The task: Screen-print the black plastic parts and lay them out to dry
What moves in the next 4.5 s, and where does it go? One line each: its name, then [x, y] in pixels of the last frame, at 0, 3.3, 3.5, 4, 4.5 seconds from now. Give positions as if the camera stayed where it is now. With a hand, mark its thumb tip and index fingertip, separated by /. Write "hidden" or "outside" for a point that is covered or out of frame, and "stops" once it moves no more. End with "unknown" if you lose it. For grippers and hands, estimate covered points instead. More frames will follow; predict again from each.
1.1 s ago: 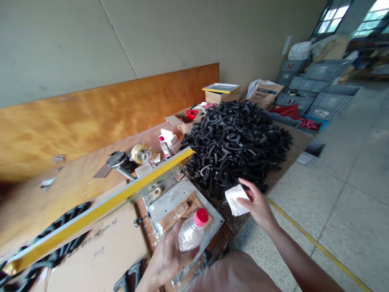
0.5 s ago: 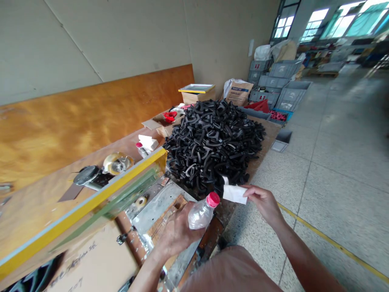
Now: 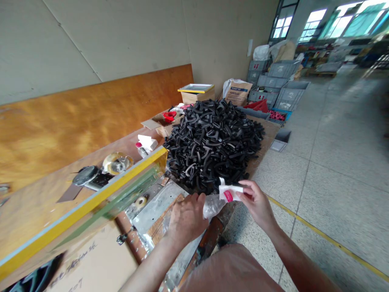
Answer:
white wiping tissue: [231, 191] [210, 185] [202, 194] [191, 216] [198, 229]
black plastic handle: hidden hidden [164, 244] [188, 238] [190, 242]
right hand: [237, 192]/[238, 186] [213, 184]/[218, 180] [207, 190]/[207, 187] [203, 225]/[189, 230] [195, 228]/[200, 233]

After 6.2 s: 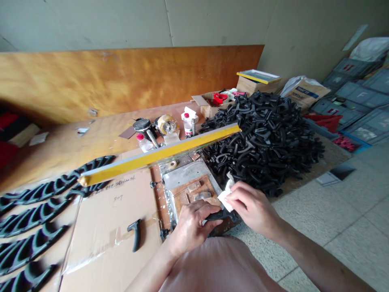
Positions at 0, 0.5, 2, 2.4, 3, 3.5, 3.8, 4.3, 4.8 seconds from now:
white wiping tissue: [227, 197] [245, 177] [229, 178] [232, 182] [235, 181] [230, 176] [234, 161] [202, 134] hidden
black plastic handle: [219, 215] [219, 174] hidden hidden hidden hidden hidden hidden hidden
black plastic handle: [136, 233] [136, 233] [217, 204] [225, 204] [224, 204] [225, 201] [220, 185] [224, 164] hidden
left hand: [220, 222]/[220, 213] [219, 181]/[218, 171] [217, 210]/[215, 201] [224, 211]/[221, 201] [224, 212]/[223, 201] [224, 208]/[224, 198] [220, 189]/[221, 187] [224, 168]/[221, 163] [171, 194]/[169, 195]
right hand: [232, 190]/[232, 199] [245, 177]/[247, 181] [227, 180]/[230, 185] [231, 179]/[230, 183] [234, 179]/[233, 183] [231, 172]/[229, 176] [233, 156]/[234, 157] [206, 137]/[204, 135] [249, 132]/[245, 132]

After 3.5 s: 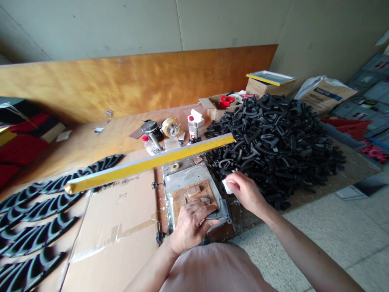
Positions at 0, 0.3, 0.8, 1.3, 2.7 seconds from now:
white wiping tissue: [228, 186] [235, 168] [205, 138] hidden hidden
wooden squeegee: hidden hidden [172, 149] [172, 149] [181, 180]
black plastic handle: [216, 215] [217, 194] [224, 171] hidden hidden
left hand: [217, 220]/[219, 209] [218, 198]/[220, 195] [225, 175]/[223, 169] [167, 199]/[167, 198] unknown
right hand: [229, 181]/[227, 185] [234, 164]/[236, 165] [208, 141]/[207, 139] [254, 137]/[251, 138] [193, 175]/[189, 164]

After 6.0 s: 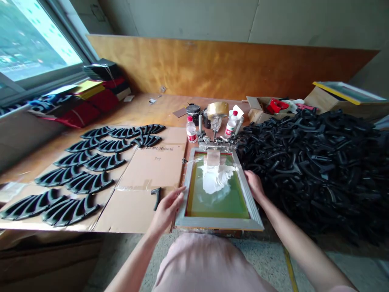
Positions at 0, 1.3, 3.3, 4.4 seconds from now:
right hand: [238, 173]/[238, 172] [220, 157]/[221, 144] unknown

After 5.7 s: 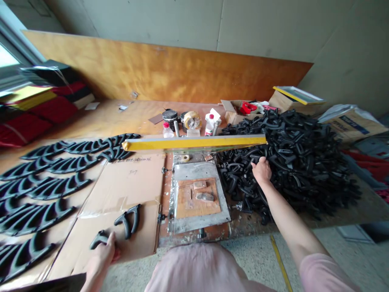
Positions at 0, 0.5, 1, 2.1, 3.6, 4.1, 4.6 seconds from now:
hinged printing screen with yellow-edged frame: [196, 145] [196, 145] [196, 193] [196, 192] [211, 144] [214, 141] [200, 191]
wooden squeegee: hidden hidden [195, 162] [195, 172] hidden hidden [195, 170]
black plastic handle: [258, 161] [198, 193] hidden hidden [103, 233] [100, 236] [100, 236]
black plastic handle: hidden hidden hidden hidden [260, 171] [195, 193] hidden
right hand: [252, 163]/[257, 160] [210, 188]/[203, 185] [223, 171]/[219, 170] [196, 191]/[191, 186] [258, 175]/[257, 173] [204, 194]/[195, 191] [214, 168]/[214, 160]

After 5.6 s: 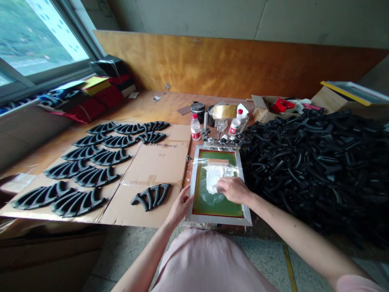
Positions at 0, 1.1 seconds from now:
right hand: [220, 188]/[216, 187] [228, 195]/[224, 197]

